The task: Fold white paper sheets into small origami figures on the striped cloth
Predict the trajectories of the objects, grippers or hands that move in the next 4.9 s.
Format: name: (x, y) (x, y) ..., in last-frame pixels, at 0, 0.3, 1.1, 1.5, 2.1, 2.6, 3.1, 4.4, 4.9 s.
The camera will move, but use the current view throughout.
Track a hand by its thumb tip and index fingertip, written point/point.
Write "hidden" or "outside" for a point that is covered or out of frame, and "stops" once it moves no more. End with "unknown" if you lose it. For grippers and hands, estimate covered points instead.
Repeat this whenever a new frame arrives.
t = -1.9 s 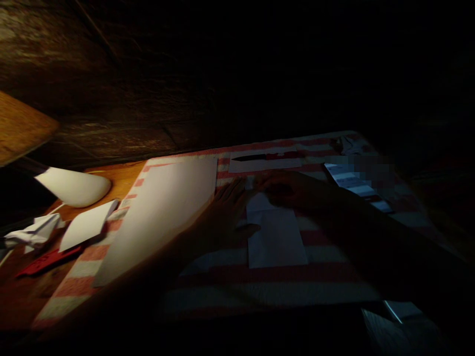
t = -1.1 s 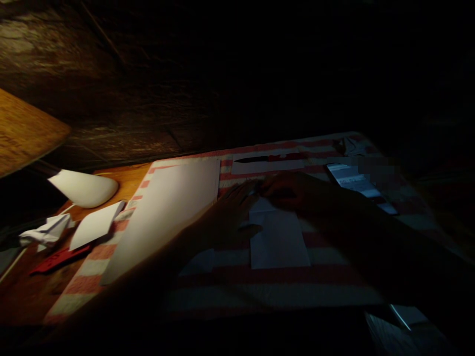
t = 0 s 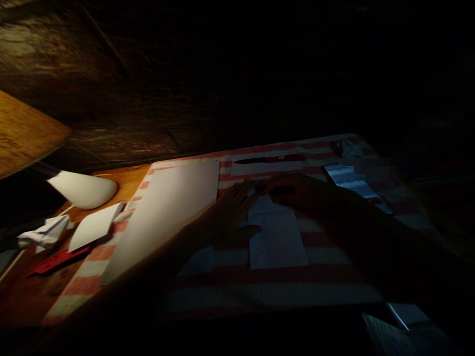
small folded white paper sheet: (274, 229) (274, 230) (274, 232) (273, 232) (273, 232) (266, 243) (262, 251) (262, 252) (261, 226)
left hand: (259, 230)/(264, 198) (259, 230)/(262, 198) (259, 230)/(256, 205) (260, 230)/(259, 202) (258, 230)/(259, 205) (255, 228)/(265, 199) (248, 229)/(266, 201) (253, 230)/(259, 199) (257, 228)/(265, 199)
right hand: (275, 199)/(260, 194) (276, 200)/(256, 192) (288, 209)/(287, 212) (286, 207)/(292, 211) unknown

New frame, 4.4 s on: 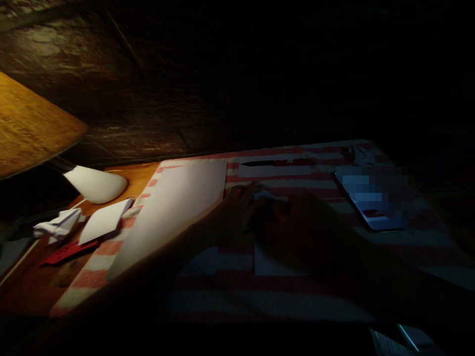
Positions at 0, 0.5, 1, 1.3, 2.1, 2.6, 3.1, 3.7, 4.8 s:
small folded white paper sheet: (267, 257) (267, 231) (279, 235) (282, 235) (272, 234) (273, 233) (269, 251) (280, 238) (263, 219)
left hand: (258, 233)/(266, 203) (263, 232)/(271, 202) (264, 233)/(271, 203) (264, 232)/(271, 202) (265, 233)/(267, 202) (264, 233)/(266, 195) (263, 231)/(265, 196) (264, 232)/(266, 190) (260, 205)/(261, 197)
right hand: (269, 226)/(279, 215) (289, 249)/(287, 226) (298, 258)/(301, 205) (299, 252)/(303, 207) (262, 253)/(263, 202) (263, 256)/(262, 200) (272, 255)/(266, 207) (277, 218)/(280, 198) (287, 190)/(294, 198)

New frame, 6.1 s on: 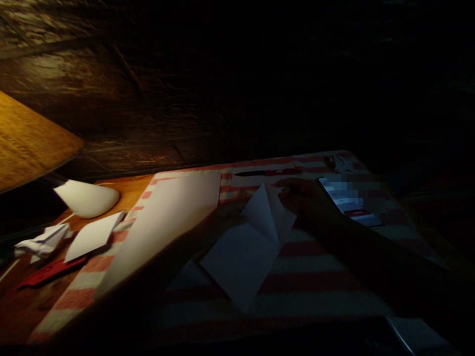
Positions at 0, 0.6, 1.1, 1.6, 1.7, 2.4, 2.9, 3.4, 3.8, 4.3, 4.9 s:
small folded white paper sheet: (249, 242) (255, 236) (259, 211) (259, 207) (258, 205) (259, 222) (259, 222) (258, 221) (259, 223) (259, 224) (265, 223)
left hand: (253, 221)/(258, 210) (253, 239)/(265, 226) (256, 247)/(277, 238) (258, 251)/(278, 233) (258, 253)/(277, 229) (248, 222)/(260, 212) (254, 227)/(271, 226) (251, 229)/(264, 230) (249, 230)/(264, 221) (259, 232)/(262, 222) (262, 234)/(261, 221)
right hand: (279, 196)/(277, 185) (280, 201)/(274, 197) (285, 202)/(277, 193) (285, 194)/(286, 195) (283, 194)/(283, 195) (277, 220)/(264, 219) (271, 221)/(263, 212) (271, 225)/(262, 205) (271, 225)/(260, 207) (271, 226)/(261, 206) (280, 219)/(267, 208)

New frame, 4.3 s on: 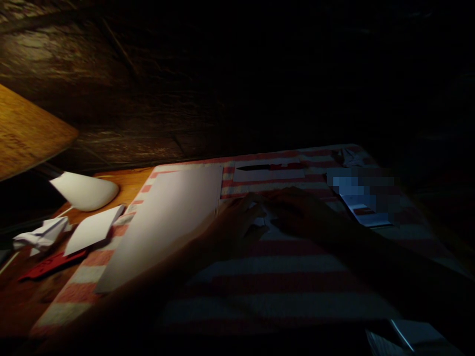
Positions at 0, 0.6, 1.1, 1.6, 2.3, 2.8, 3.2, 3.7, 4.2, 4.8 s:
left hand: (263, 229)/(266, 218) (266, 231)/(265, 217) (266, 230)/(266, 218) (267, 230)/(266, 217) (266, 230)/(273, 208) (267, 230)/(273, 208) (267, 230)/(269, 211) (266, 228)/(273, 208) (266, 228)/(273, 206) (265, 227)/(282, 213)
right hand: (275, 223)/(266, 202) (286, 216)/(272, 204) (290, 220)/(274, 206) (291, 220)/(274, 206) (287, 218)/(273, 215) (305, 231)/(284, 203) (277, 214)/(257, 195) (297, 228)/(279, 213) (318, 244)/(300, 235) (292, 276)/(282, 222)

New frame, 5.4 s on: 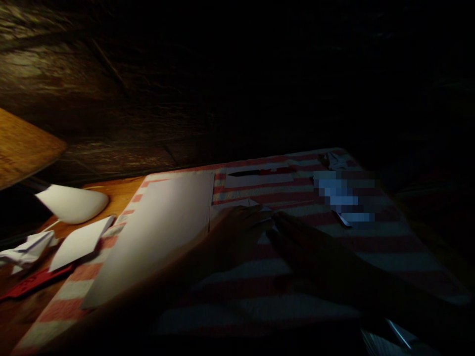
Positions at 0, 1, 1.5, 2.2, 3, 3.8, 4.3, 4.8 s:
small folded white paper sheet: (263, 223) (260, 224) (251, 218) (254, 223) (254, 232) (248, 232) (252, 224) (246, 231)
left hand: (260, 233)/(275, 224) (255, 235)/(269, 219) (256, 235)/(259, 223) (256, 236)/(261, 221) (260, 239)/(264, 218) (257, 239)/(261, 217) (254, 235)/(258, 207) (238, 223)/(244, 203)
right hand: (282, 292)/(268, 232) (279, 287)/(269, 241) (264, 249)/(266, 227) (265, 246)/(264, 227) (271, 229)/(263, 221) (274, 233)/(298, 244) (277, 228)/(276, 206) (280, 211)/(276, 208)

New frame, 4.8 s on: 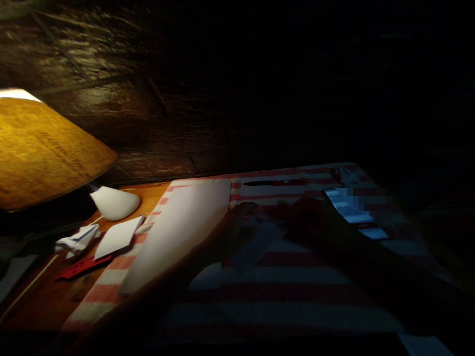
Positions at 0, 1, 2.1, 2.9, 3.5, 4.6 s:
small folded white paper sheet: (260, 237) (272, 260) (264, 242) (275, 255) (267, 236) (266, 236)
left hand: (253, 230)/(258, 211) (273, 232)/(273, 231) (253, 215)/(250, 213) (244, 209)/(261, 220) (259, 231)/(266, 211) (265, 212)/(266, 205)
right hand: (292, 221)/(288, 217) (281, 228)/(277, 220) (280, 252)/(277, 241) (285, 219)/(288, 217) (280, 202)/(284, 186) (271, 202)/(270, 203)

